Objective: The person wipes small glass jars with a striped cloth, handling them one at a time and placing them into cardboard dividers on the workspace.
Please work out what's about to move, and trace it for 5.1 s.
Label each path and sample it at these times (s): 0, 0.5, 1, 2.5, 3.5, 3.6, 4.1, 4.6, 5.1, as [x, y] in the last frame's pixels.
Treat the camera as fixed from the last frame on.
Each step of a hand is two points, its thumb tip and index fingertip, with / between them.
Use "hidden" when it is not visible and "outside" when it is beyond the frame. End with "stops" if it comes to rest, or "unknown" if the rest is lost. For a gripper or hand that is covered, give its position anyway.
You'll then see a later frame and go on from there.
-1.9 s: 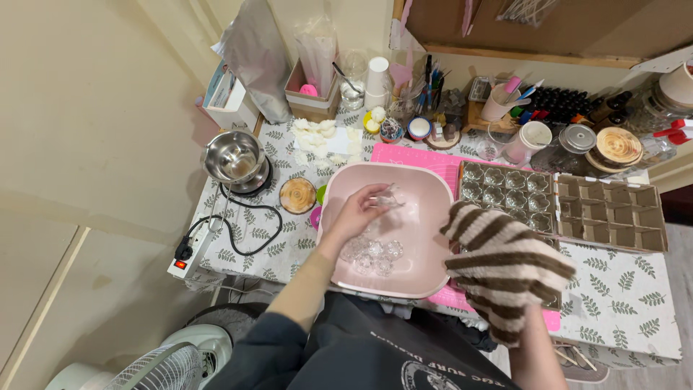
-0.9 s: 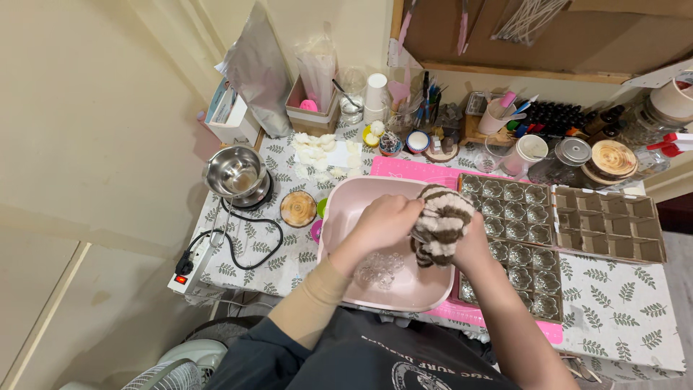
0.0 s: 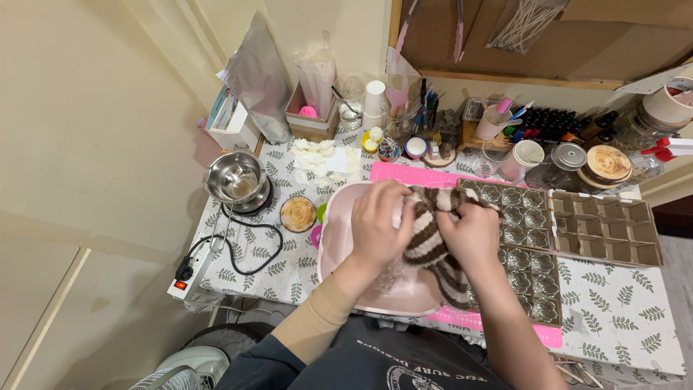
brown and cream striped cloth: [433, 233] [423, 217] [413, 233] [412, 250] [414, 221] [411, 217] [399, 219] [393, 237] [399, 231]
left hand: [411, 200]/[404, 191] [397, 200]/[402, 186] [401, 209]/[409, 196] [406, 208]/[404, 205] [406, 194]/[405, 191] [402, 191]/[402, 187] [390, 194]/[394, 189] [389, 198]/[392, 194] [382, 197]/[396, 194]
right hand: [439, 209]/[449, 214] [409, 220]/[420, 202] [438, 201]/[431, 201] [430, 187]/[427, 202] [442, 182]/[431, 186] [435, 183]/[427, 179] [408, 186]/[410, 176] [405, 183]/[407, 196] [407, 193]/[411, 185]

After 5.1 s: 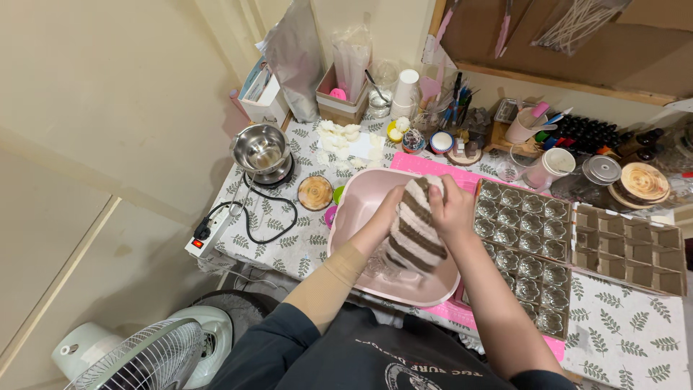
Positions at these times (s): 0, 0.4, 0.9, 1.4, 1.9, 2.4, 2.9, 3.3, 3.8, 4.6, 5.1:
brown and cream striped cloth: [417, 225] [424, 231] [406, 196] [399, 194] [394, 202] [391, 196] [388, 202] [389, 202] [390, 192] [384, 195] [370, 177]
small glass jar: hidden hidden hidden [437, 194] [433, 196] [436, 196] [424, 186] [428, 191] [429, 193] [427, 206] [442, 181]
left hand: [404, 190]/[418, 189] [416, 193]/[424, 173] [409, 197]/[417, 196] [418, 196]/[425, 194] [416, 208]/[423, 198] [376, 171]/[403, 165] [379, 168]/[401, 164] [380, 172]/[401, 165] [381, 172]/[398, 168] [380, 168]/[399, 165] [390, 177]/[393, 178]
right hand: [432, 187]/[436, 180] [449, 171]/[446, 193] [456, 162]/[459, 145] [418, 213]/[425, 188] [427, 211]/[433, 180] [438, 184]/[437, 203] [423, 203]/[430, 173] [436, 187]/[442, 197] [439, 179]/[440, 205] [433, 183]/[435, 220] [427, 203]/[438, 167]

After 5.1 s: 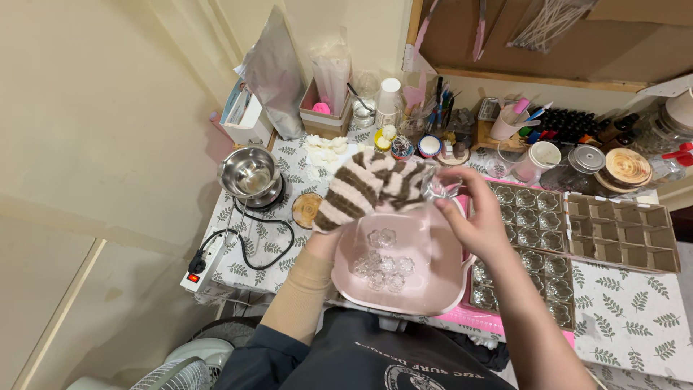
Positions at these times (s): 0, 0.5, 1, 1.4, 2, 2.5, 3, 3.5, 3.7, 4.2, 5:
brown and cream striped cloth: [366, 186] [390, 210] [436, 223] [464, 224] [465, 240] [485, 236] [523, 226] [467, 242] [495, 234] [528, 257] [445, 241]
small glass jar: [442, 185] [441, 193] [497, 212] [596, 201] [593, 203] stops
small glass jar: [381, 239] [381, 239] [381, 239] [381, 239] [381, 239] [381, 239] [381, 239] [385, 239] [387, 238] [391, 238] [440, 219]
left hand: [386, 184]/[390, 185] [403, 201]/[413, 189] [468, 229]/[472, 212] [481, 234]/[484, 220] [481, 238]/[482, 224] [505, 237]/[504, 215] [541, 239]/[542, 210] [448, 248]/[453, 221] [432, 258]/[437, 235] [399, 252]/[391, 227] [453, 230]/[449, 194]
right hand: [428, 207]/[435, 170] [429, 210]/[451, 173] [484, 226]/[508, 192] [584, 206]/[606, 190] [583, 211]/[601, 196] [584, 209]/[608, 191] [543, 237]/[530, 217] [507, 231]/[500, 208] [534, 222]/[522, 203] [564, 236]/[542, 225] [443, 218]/[441, 212]

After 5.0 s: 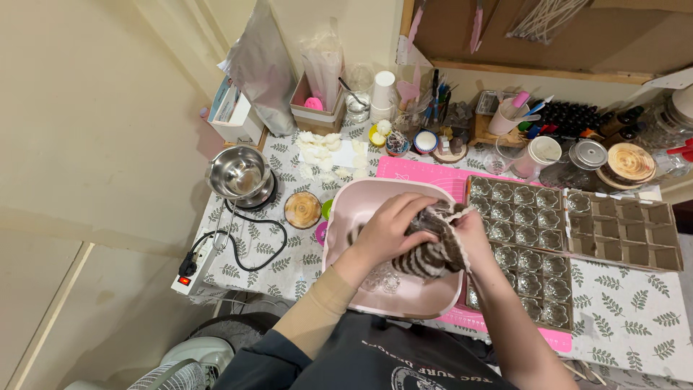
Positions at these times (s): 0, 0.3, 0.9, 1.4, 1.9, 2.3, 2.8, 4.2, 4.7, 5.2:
brown and cream striped cloth: [431, 243] [444, 224] [436, 225] [425, 242] [427, 241] [449, 213] [438, 224] [447, 220] [437, 226] [434, 247]
small glass jar: [424, 222] hidden hidden hidden hidden hidden hidden hidden hidden [441, 213]
left hand: [434, 235]/[430, 198] [429, 200]/[420, 207] [425, 191]/[425, 197] [422, 185]/[421, 193] [425, 187]/[424, 191] [427, 186]/[421, 199] [423, 195]/[421, 203] [422, 185]/[426, 195] [417, 194]/[417, 212] [437, 194]/[435, 195]
right hand: [429, 220]/[427, 213] [435, 215]/[436, 213] [436, 218]/[437, 206] [435, 208]/[434, 202] [427, 208]/[426, 205] [432, 214]/[429, 200] [435, 216]/[436, 210] [435, 209]/[434, 204] [436, 221]/[436, 212] [439, 208]/[435, 205]

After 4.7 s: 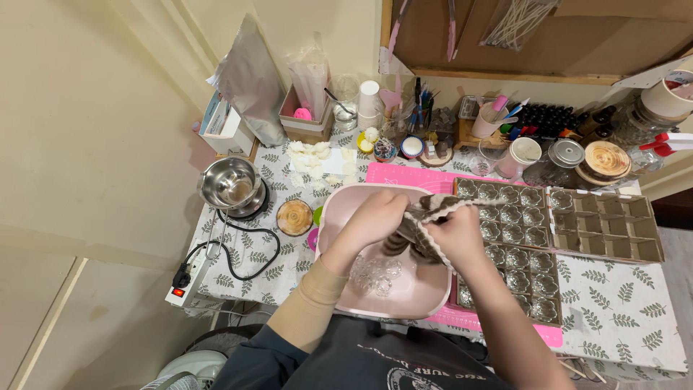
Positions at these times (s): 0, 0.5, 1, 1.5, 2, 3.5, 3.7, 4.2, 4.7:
brown and cream striped cloth: [424, 225] [422, 246] [437, 218] [410, 194] [414, 200] [411, 201] [408, 201] [408, 202] [398, 195]
small glass jar: hidden [427, 211] [471, 183] [439, 202] [440, 198] [437, 202] [439, 197] [441, 196] [409, 212]
left hand: [404, 195]/[405, 213] [421, 192]/[420, 194] [378, 189]/[389, 202] [415, 207]/[413, 185] [422, 221]/[413, 199] [419, 212]/[402, 169] [418, 219]/[409, 182] [424, 212]/[418, 181] [406, 215]/[401, 186]
right hand: [423, 221]/[423, 212] [425, 208]/[422, 205] [485, 175]/[465, 175] [451, 202]/[450, 197] [425, 206]/[431, 187] [436, 206]/[437, 191] [437, 202]/[435, 194] [432, 200]/[427, 190] [421, 214]/[420, 202]

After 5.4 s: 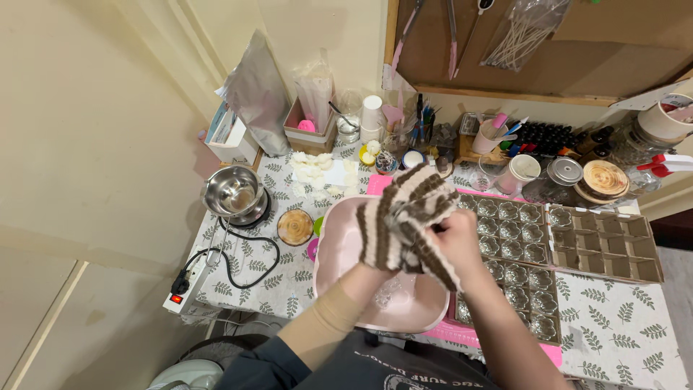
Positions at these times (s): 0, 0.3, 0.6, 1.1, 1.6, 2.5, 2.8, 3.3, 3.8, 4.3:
brown and cream striped cloth: [407, 217] [396, 211] [401, 214] [421, 216] [422, 227] [420, 228] [423, 241] [429, 261] [441, 257] [425, 228]
small glass jar: [406, 220] [436, 213] [403, 227] hidden hidden [389, 198] [394, 209] [434, 218] [477, 220] [616, 217]
left hand: [390, 204]/[423, 190] [361, 200]/[372, 186] [369, 206]/[384, 188] [408, 221]/[416, 199] [419, 215]/[417, 192] [367, 188]/[397, 182] [373, 201]/[391, 186] [401, 192]/[421, 200] [451, 192]/[462, 207] [391, 194]/[411, 187]
right hand: [410, 222]/[411, 213] [437, 216]/[436, 206] [419, 224]/[418, 213] [428, 225]/[426, 215] [421, 225]/[424, 222] [438, 232]/[439, 219] [471, 257]/[473, 247] [425, 239]/[438, 192] [464, 234]/[489, 197] [598, 220]/[628, 203]

